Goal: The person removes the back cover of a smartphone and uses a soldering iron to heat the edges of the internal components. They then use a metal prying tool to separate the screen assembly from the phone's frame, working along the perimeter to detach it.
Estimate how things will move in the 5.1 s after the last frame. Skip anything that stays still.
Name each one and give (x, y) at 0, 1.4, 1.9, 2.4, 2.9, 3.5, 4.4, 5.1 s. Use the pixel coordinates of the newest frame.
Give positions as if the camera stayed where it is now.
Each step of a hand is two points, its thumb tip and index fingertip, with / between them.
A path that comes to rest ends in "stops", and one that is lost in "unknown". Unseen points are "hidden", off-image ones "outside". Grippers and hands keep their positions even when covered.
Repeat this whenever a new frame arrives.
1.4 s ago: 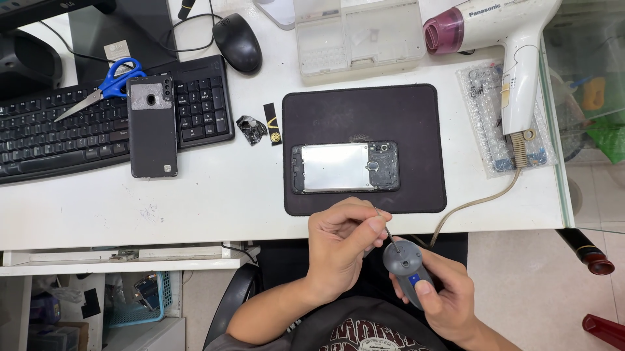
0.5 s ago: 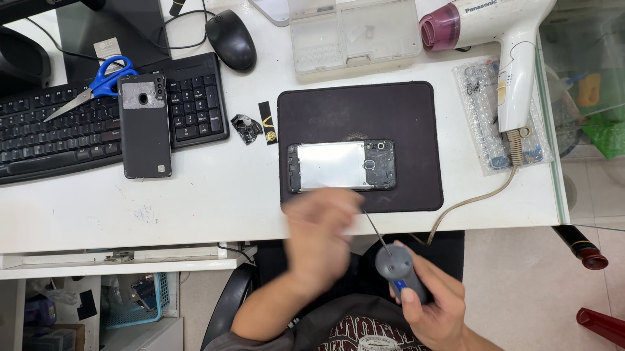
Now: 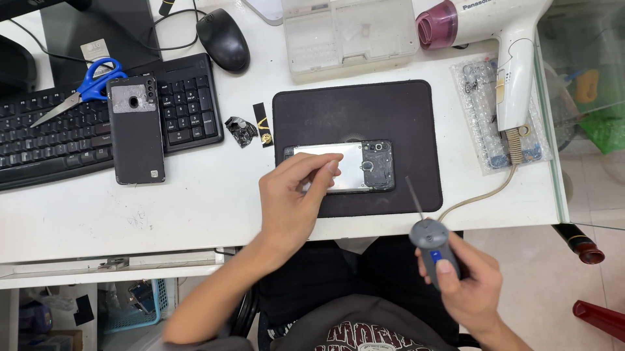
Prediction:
grey electric rotary tool with metal rod: (434, 248) (464, 202) (466, 212) (464, 209) (473, 214) (478, 214) (482, 214) (479, 226)
left hand: (333, 165)/(339, 156) (355, 211)/(374, 146) (355, 213)/(374, 150) (355, 214)/(373, 152) (355, 214)/(373, 152) stops
right hand: (438, 256)/(428, 227) (468, 226)/(452, 179) (472, 235)/(451, 190) (470, 232)/(450, 186) (479, 236)/(456, 190) (486, 237)/(464, 190) (488, 238)/(469, 189) (487, 248)/(462, 201)

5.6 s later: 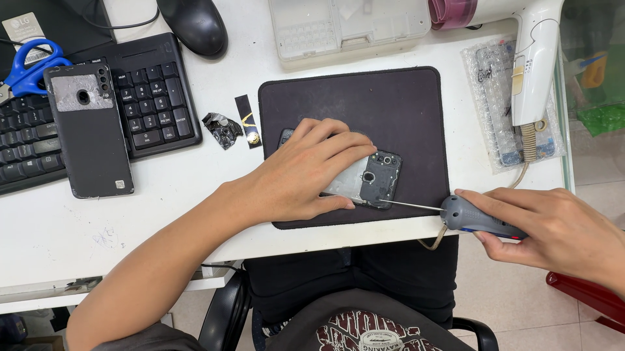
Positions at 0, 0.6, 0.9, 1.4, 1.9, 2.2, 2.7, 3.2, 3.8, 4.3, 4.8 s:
grey electric rotary tool with metal rod: (473, 216) (440, 233) (421, 248) (402, 259) (392, 256) (414, 255) (401, 268) (391, 269) (419, 250) (459, 213) (489, 189)
left hand: (350, 214)/(371, 149) (396, 188)/(406, 178) (388, 200)/(398, 194) (370, 199)/(379, 196) (323, 162)/(337, 164) (313, 165)/(323, 163) (371, 209)/(384, 203) (360, 205)/(369, 203) (280, 151)/(287, 144) (325, 104)/(314, 106) (334, 118)/(330, 111)
right hand: (485, 238)/(461, 190) (451, 242)/(423, 218) (426, 260)/(406, 220) (394, 273)/(396, 230) (392, 277)/(392, 233) (421, 274)/(398, 242) (420, 272)/(383, 259) (405, 279)/(374, 263) (429, 267)/(401, 247) (460, 227)/(461, 186) (488, 205)/(488, 164)

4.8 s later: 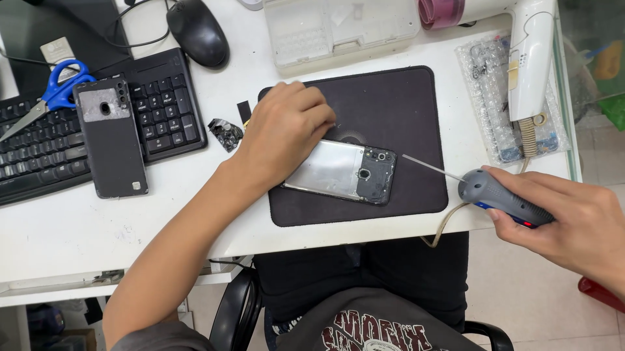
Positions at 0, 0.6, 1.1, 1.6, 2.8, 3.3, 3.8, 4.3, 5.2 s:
grey electric rotary tool with metal rod: (492, 195) (490, 193) (486, 196) (488, 201) (483, 218) (481, 218) (463, 255) (451, 250) (454, 250)
left hand: (332, 127)/(327, 121) (369, 181)/(369, 148) (366, 208)/(384, 156) (365, 208)/(383, 157) (367, 208)/(381, 155) (372, 202)/(378, 148) (349, 199)/(348, 135) (354, 196)/(348, 138) (357, 195)/(347, 135)
right hand: (492, 211)/(489, 169) (487, 211)/(486, 167) (488, 218)/(476, 169) (491, 221)/(476, 173) (489, 239)/(469, 190) (487, 238)/(467, 192) (458, 263)/(472, 227) (445, 259)/(464, 225) (446, 257)/(467, 225)

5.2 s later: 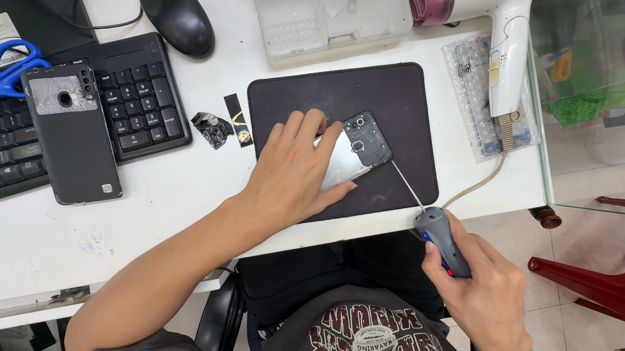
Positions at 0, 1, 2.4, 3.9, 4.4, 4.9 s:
grey electric rotary tool with metal rod: (439, 236) (437, 237) (434, 236) (429, 247) (409, 245) (395, 246)
left hand: (348, 188)/(337, 127) (348, 190)/(337, 128) (349, 190)/(338, 128) (380, 195)/(385, 170) (377, 186)/(387, 181) (336, 145)/(343, 141)
right hand: (433, 243)/(450, 212) (426, 246)/(445, 213) (425, 245)/(443, 212) (429, 257)/(429, 224) (411, 254)/(400, 224) (390, 256)/(397, 220)

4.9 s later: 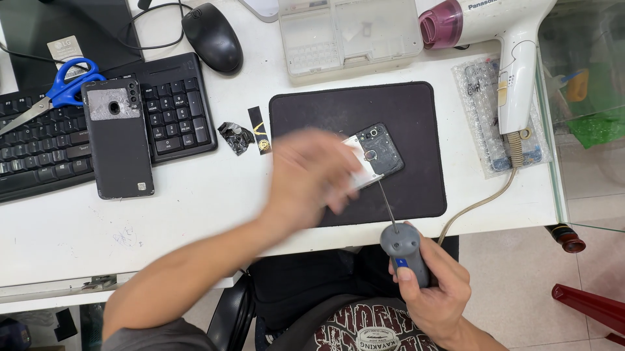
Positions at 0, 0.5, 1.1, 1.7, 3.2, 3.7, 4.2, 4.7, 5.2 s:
grey electric rotary tool with metal rod: (404, 252) (438, 239) (439, 242) (444, 248) (435, 245) (437, 248) (434, 248) stops
opened smartphone with silver inner plate: (345, 166) (345, 166) (345, 166) (350, 167) (358, 161) stops
left hand: (350, 150)/(356, 147) (336, 119)/(341, 107) (344, 125)/(347, 112) (356, 189)/(344, 134) (329, 176)/(340, 146) stops
right hand: (399, 261)/(407, 227) (433, 248)/(438, 218) (433, 252)/(446, 221) (436, 256)/(453, 224) (429, 254)/(446, 219) (429, 256)/(447, 222) (427, 257)/(443, 224) stops

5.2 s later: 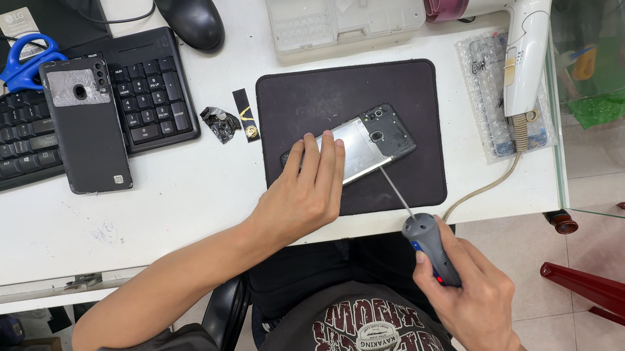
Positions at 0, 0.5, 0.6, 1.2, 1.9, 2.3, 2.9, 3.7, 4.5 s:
grey electric rotary tool with metal rod: (429, 244) (433, 242) (437, 241) (426, 246) (426, 248) (427, 249) (418, 251) (413, 252) (409, 254)
left hand: (317, 166)/(335, 139) (318, 167)/(335, 139) (318, 168)/(334, 139) (317, 167)/(335, 138) (353, 184)/(332, 139) stops
right hand: (423, 252)/(440, 216) (426, 250)/(443, 215) (428, 250)/(446, 215) (419, 256)/(435, 219) (418, 258)/(437, 221) (419, 258)/(437, 221) (411, 262)/(428, 224) (407, 263)/(423, 225) (402, 264)/(417, 226)

